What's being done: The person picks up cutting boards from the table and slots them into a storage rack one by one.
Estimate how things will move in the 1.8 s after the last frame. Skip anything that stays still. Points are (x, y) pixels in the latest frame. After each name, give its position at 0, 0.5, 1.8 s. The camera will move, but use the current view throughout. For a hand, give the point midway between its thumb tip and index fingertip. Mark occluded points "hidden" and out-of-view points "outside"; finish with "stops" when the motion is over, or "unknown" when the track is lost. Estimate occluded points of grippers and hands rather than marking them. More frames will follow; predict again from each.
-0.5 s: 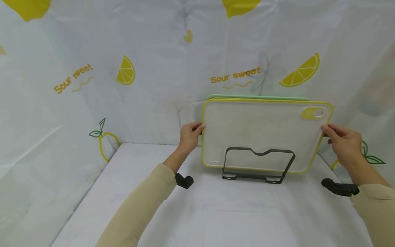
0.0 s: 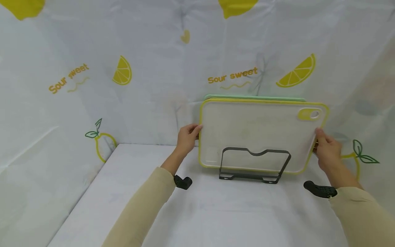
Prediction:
stack of yellow and green cutting boards: (259, 136) (251, 137) (210, 135)
black metal storage rack: (252, 167) (245, 168) (209, 165)
left hand: (207, 127) (199, 128) (161, 129)

